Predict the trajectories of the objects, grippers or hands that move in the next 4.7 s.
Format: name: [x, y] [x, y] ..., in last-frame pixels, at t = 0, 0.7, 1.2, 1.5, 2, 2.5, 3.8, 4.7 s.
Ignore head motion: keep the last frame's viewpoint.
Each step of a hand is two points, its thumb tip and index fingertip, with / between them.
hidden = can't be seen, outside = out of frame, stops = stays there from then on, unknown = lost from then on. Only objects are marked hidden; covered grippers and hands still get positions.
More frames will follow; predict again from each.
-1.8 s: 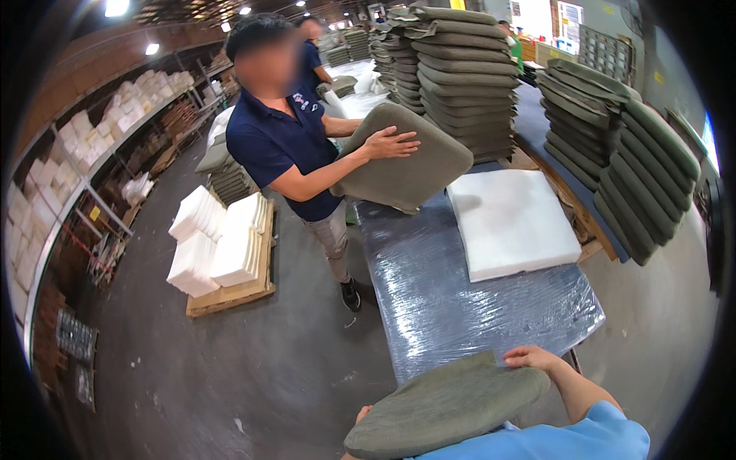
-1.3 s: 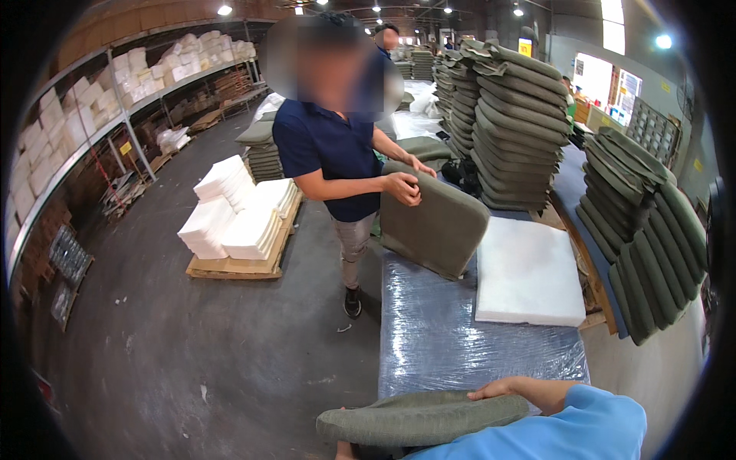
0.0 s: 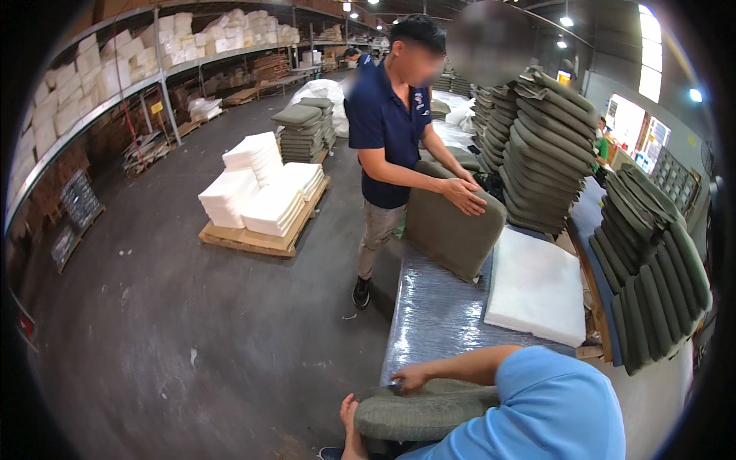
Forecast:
olive green seat cushion: [428, 412] [445, 404] [446, 402] [446, 395] [442, 395] [446, 395] [452, 409] [417, 439]
left hand: [362, 391]/[359, 381] [373, 410]/[373, 406] [368, 414]/[372, 416] [373, 402]/[377, 403] [386, 403]/[384, 398] [379, 400]/[385, 398] [373, 407]/[386, 412] [352, 387]/[362, 390]
right hand: [407, 393]/[398, 380] [374, 387]/[375, 387] [375, 385]/[380, 386] [385, 375]/[391, 377] [367, 389]/[388, 386] [365, 390]/[390, 387] [374, 391]/[379, 391] [366, 382]/[370, 382]

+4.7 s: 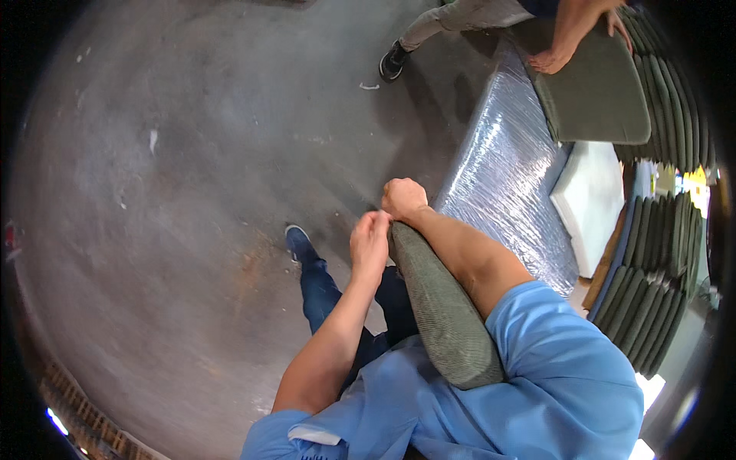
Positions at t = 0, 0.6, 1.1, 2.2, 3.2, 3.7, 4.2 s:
olive green seat cushion: [443, 310] [423, 318] [414, 341] [409, 343] [532, 334] [531, 321] [532, 323]
left hand: [380, 214]/[389, 219] [418, 243]/[412, 227] [447, 243]/[444, 233] [445, 224]/[436, 216] [447, 204]/[469, 240] [491, 238]/[500, 224] [477, 297]/[523, 247]
right hand: [386, 197]/[389, 196] [449, 238]/[455, 231] [465, 249]/[465, 247] [471, 252]/[472, 256] [576, 364]/[559, 339] [578, 356]/[565, 331] [576, 355]/[569, 324]

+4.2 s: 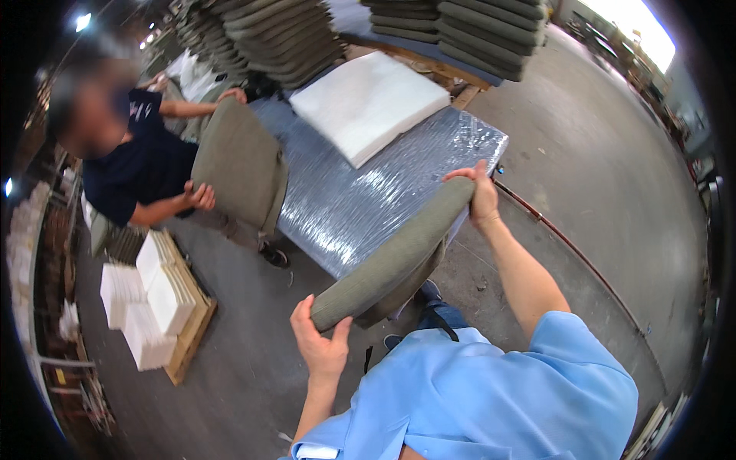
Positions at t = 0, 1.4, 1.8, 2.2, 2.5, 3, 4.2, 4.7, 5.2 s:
olive green seat cushion: [397, 259] [431, 226] [453, 208] [469, 202] [472, 197] [491, 177] [478, 182] [457, 208] [453, 202]
left hand: [345, 320]/[309, 297] [462, 246]/[449, 221] [465, 233]/[446, 198] [459, 182]/[447, 191] [460, 192]/[448, 194] [482, 125]/[477, 137] [435, 157]/[456, 151] [446, 156]/[457, 165] [434, 172]/[442, 177]
right hand: [484, 157]/[446, 174] [458, 202]/[459, 216] [478, 198]/[451, 202] [501, 196]/[473, 178] [500, 178]/[474, 166] [511, 204]/[481, 190] [508, 188]/[482, 187] unknown

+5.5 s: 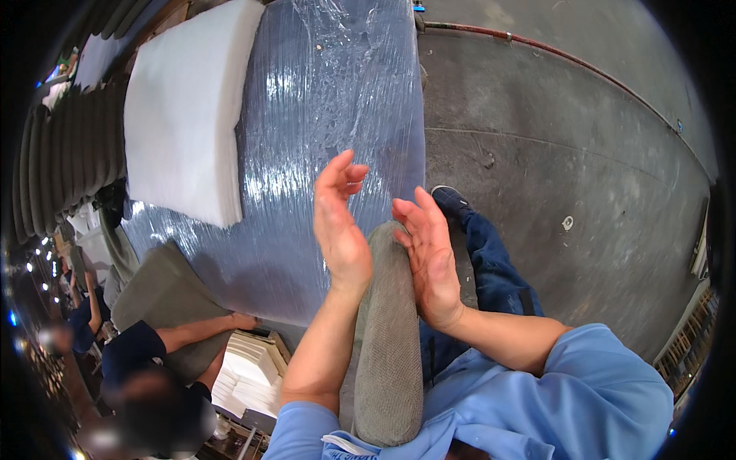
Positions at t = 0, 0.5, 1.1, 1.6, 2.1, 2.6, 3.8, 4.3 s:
olive green seat cushion: [388, 336] [378, 336] [377, 329] [372, 336] [374, 331] [372, 330] [299, 337] [289, 344]
left hand: [318, 198]/[347, 157] [329, 214]/[351, 181] [310, 184]/[330, 161] [338, 202]/[351, 184] [336, 176]/[352, 162] [310, 190]/[334, 164] [186, 365]/[191, 261] [186, 380]/[178, 300]
right hand: [453, 255]/[421, 187] [420, 235]/[401, 178] [425, 226]/[412, 184] [393, 200]/[385, 165] [405, 207]/[400, 170] [410, 218]/[396, 168] [414, 364]/[367, 207] [397, 422]/[331, 277]

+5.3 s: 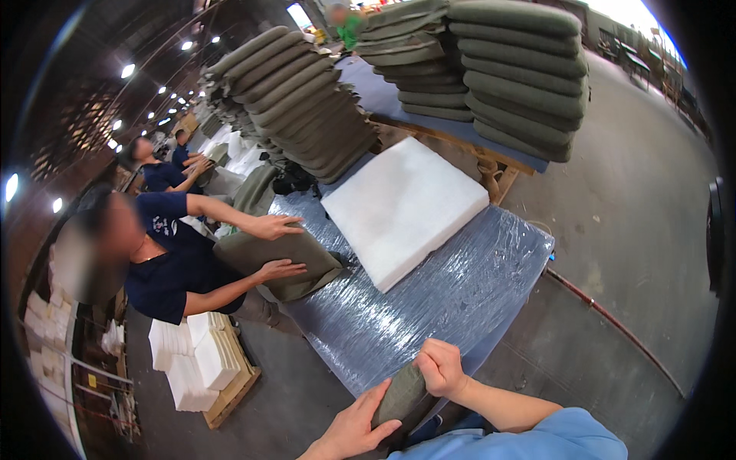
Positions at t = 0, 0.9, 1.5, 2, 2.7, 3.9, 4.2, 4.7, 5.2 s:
olive green seat cushion: [405, 400] [374, 420] [362, 409] [360, 391] [363, 408] [323, 406] [323, 407] [334, 412] [356, 407]
left hand: [398, 425]/[386, 383] [287, 451]/[301, 443] [260, 422]/[281, 406] [274, 420]/[273, 389] [312, 455]/[271, 415] [268, 389]/[276, 336] [270, 368]/[293, 319] [316, 401]/[332, 350] [349, 416]/[359, 365]
right hand: [419, 357]/[422, 363] [435, 332]/[429, 346] [459, 369]/[450, 373] [474, 334]/[467, 343] [470, 363]/[466, 362] [349, 405]/[324, 333] [352, 431]/[338, 334] outside/[363, 377] outside/[401, 379]

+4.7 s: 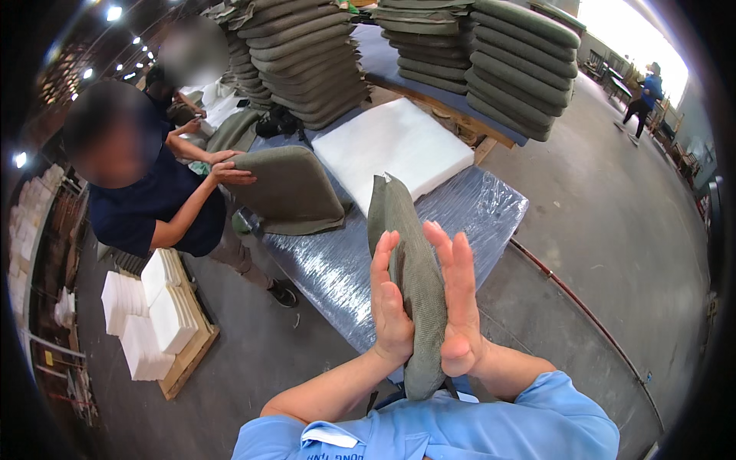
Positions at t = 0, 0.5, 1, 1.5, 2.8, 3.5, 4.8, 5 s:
olive green seat cushion: [416, 285] [422, 290] [429, 291] [391, 306] [374, 265] [339, 280] [394, 284] [395, 280]
left hand: [385, 283]/[387, 235] [409, 307]/[399, 263] [423, 351]/[410, 281] [360, 331]/[380, 287] outside/[335, 455] outside/[319, 457] [368, 275]/[368, 255] [348, 265]/[344, 240]
right hand: [464, 359]/[456, 230] [492, 340]/[472, 246] [467, 291]/[454, 235] [402, 305]/[402, 247] [436, 266]/[434, 210] [385, 285]/[370, 224] [435, 273]/[365, 238] [426, 236]/[345, 214]

